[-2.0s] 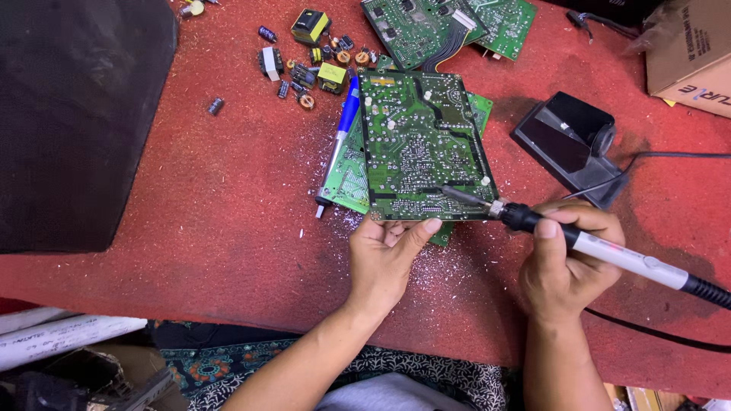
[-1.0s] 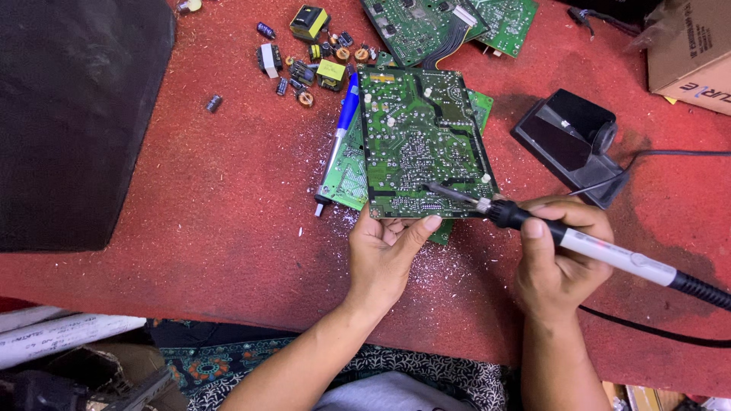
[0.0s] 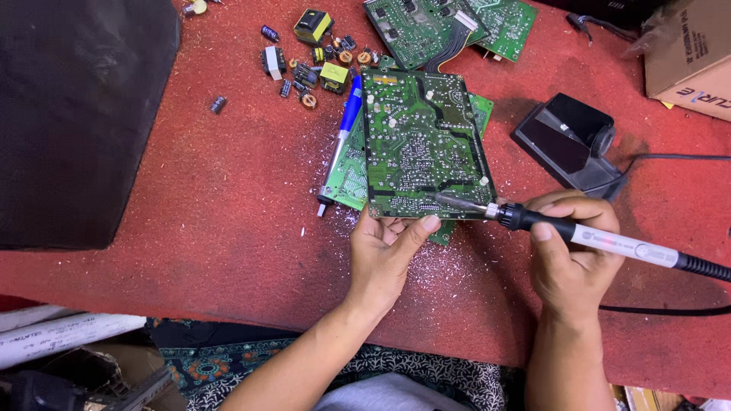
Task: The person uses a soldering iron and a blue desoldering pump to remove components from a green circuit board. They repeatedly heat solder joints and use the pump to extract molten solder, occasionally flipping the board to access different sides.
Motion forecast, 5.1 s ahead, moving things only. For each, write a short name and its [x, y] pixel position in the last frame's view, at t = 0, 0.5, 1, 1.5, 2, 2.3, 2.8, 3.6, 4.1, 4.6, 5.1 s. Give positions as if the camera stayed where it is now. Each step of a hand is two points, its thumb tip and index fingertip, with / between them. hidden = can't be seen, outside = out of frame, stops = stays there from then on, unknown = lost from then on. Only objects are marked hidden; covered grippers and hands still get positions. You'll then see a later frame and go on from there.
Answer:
soldering iron with white and black handle: [577, 234] [581, 236] [582, 240] [581, 238] [581, 232] [574, 232] [572, 235] [574, 239] [551, 282] [563, 281] [558, 288]
left hand: [433, 223]/[412, 195] [430, 223]/[407, 192] [429, 222]/[406, 192] [428, 221]/[411, 202] [429, 222]/[411, 197] [430, 223]/[409, 195] [427, 223]/[409, 199] [429, 222]/[411, 195] [431, 223]/[412, 195] [419, 219]/[414, 203] [401, 211]/[415, 202]
right hand: [539, 223]/[554, 215] [540, 224]/[555, 218] [541, 229]/[557, 221] [539, 228]/[551, 219] [541, 223]/[550, 213] [532, 222]/[544, 213] [532, 226]/[543, 215] [534, 227]/[546, 218] [514, 266]/[530, 255] [524, 257]/[540, 253] [519, 263]/[533, 259]

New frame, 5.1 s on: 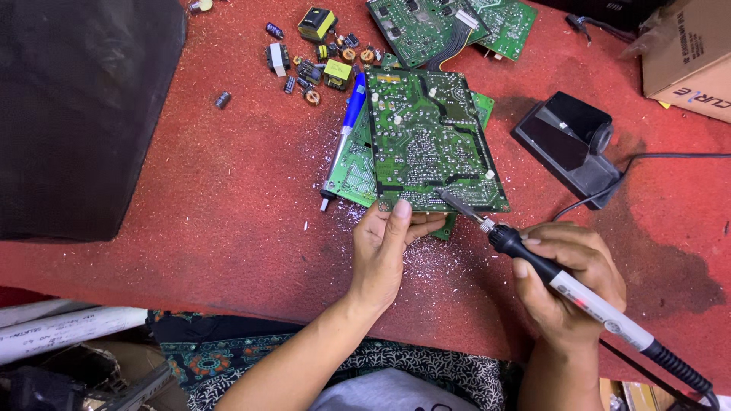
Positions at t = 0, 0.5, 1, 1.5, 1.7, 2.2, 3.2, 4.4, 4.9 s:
soldering iron with white and black handle: [559, 279] [556, 280] [556, 277] [563, 276] [570, 277] [556, 281] [530, 303] [562, 240] [557, 220]
dark green circuit board with black stripes: [431, 138] [430, 139] [430, 139] [430, 139] [431, 139] [429, 138] [427, 140] [414, 133] [412, 127]
left hand: [405, 204]/[418, 196] [406, 205]/[419, 201] [407, 205]/[420, 196] [406, 205]/[419, 194] [407, 205]/[419, 195] [410, 206]/[421, 199] [414, 208]/[414, 190] [438, 228]/[406, 200] [448, 202]/[395, 187]
right hand: [520, 255]/[534, 250] [517, 256]/[534, 251] [518, 255]/[534, 250] [524, 255]/[539, 248] [533, 252]/[548, 249] [519, 258]/[537, 254] [493, 280]/[509, 268] [533, 227]/[539, 214] [526, 209]/[530, 196]

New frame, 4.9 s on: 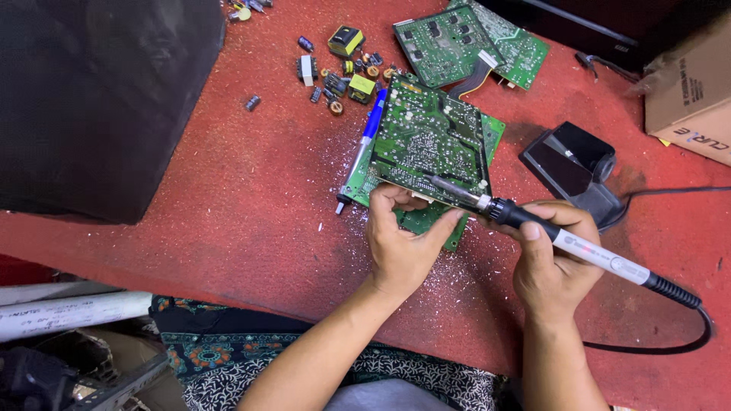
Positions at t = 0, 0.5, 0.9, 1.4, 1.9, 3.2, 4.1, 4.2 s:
soldering iron with white and black handle: [561, 237] [535, 244] [522, 245] [526, 253] [502, 256] [512, 247] [532, 270] [530, 270]
blue desoldering pump: [365, 140] [365, 140] [365, 140] [365, 140] [365, 139] [302, 106] [349, 111] [348, 109]
left hand: [458, 213]/[410, 195] [440, 208]/[404, 186] [412, 200]/[404, 187] [393, 204]/[400, 205] [369, 146]/[361, 139] [318, 85]/[273, 66] [323, 77]/[346, 42] [314, 78]/[354, 47]
right hand: [532, 225]/[536, 214] [490, 221]/[517, 203] [478, 210]/[508, 203] [481, 224]/[512, 216] [469, 238]/[489, 221] [477, 237]/[500, 216] [506, 249]/[512, 244] [505, 249]/[511, 242]

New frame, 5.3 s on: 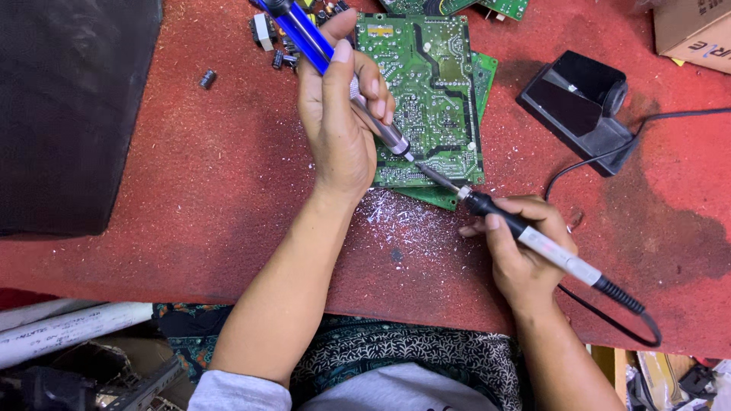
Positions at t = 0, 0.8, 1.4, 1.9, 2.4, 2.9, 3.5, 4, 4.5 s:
soldering iron with white and black handle: [525, 234] [542, 218] [568, 224] [566, 225] [538, 229] [531, 227] [543, 207] [582, 222] [563, 231]
blue desoldering pump: [343, 78] [351, 84] [457, 102] [277, 92] [308, 87] [343, 87] [361, 90] [465, 90] [409, 86]
left hand: [341, 50]/[352, 19] [364, 57]/[369, 26] [474, 124]/[462, 72] [226, 47]/[309, 108] [259, 50]/[300, 34] [302, 58]/[346, 26] [326, 59]/[370, 32] [484, 120]/[486, 54] [433, 95]/[429, 74]
right hand: [492, 214]/[501, 208] [513, 200]/[514, 190] [541, 201]/[544, 195] [540, 203]/[543, 198] [504, 213]/[512, 202] [498, 211]/[508, 201] [516, 188]/[509, 187] [562, 199]/[557, 193] [536, 211]/[541, 204]

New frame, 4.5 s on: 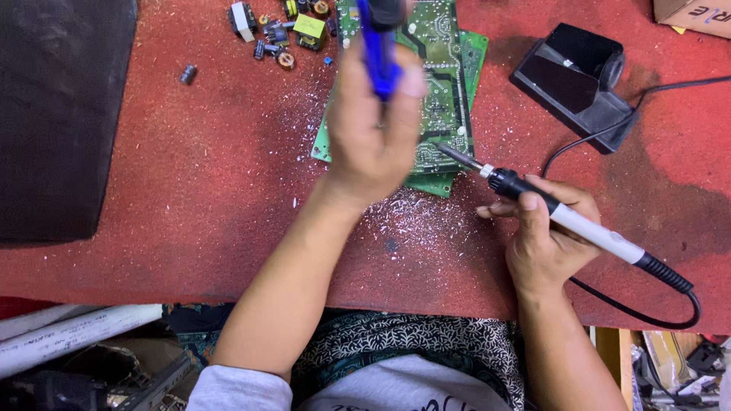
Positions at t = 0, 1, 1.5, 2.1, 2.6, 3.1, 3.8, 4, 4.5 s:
soldering iron with white and black handle: [557, 212] [524, 218] [513, 229] [514, 228] [512, 229] [578, 226] [568, 225] [544, 232] [513, 231]
blue desoldering pump: [384, 66] [240, 72] [313, 78] [320, 78] [331, 79] [419, 59] [398, 61] [223, 57] [220, 33]
left hand: [410, 75]/[407, 53] [182, 40]/[225, 47] [272, 52]/[301, 17] [281, 54]/[307, 10] [295, 56]/[322, 15] [441, 77]/[441, 12] [418, 77]/[406, 42] [221, 29]/outside [210, 22]/outside
right hand: [529, 192]/[535, 186] [491, 200]/[504, 188] [474, 206]/[488, 193] [478, 207]/[494, 196] [475, 207]/[486, 196] [550, 193]/[563, 189] [536, 197]/[554, 188] [509, 206]/[524, 195] [477, 209]/[489, 199]

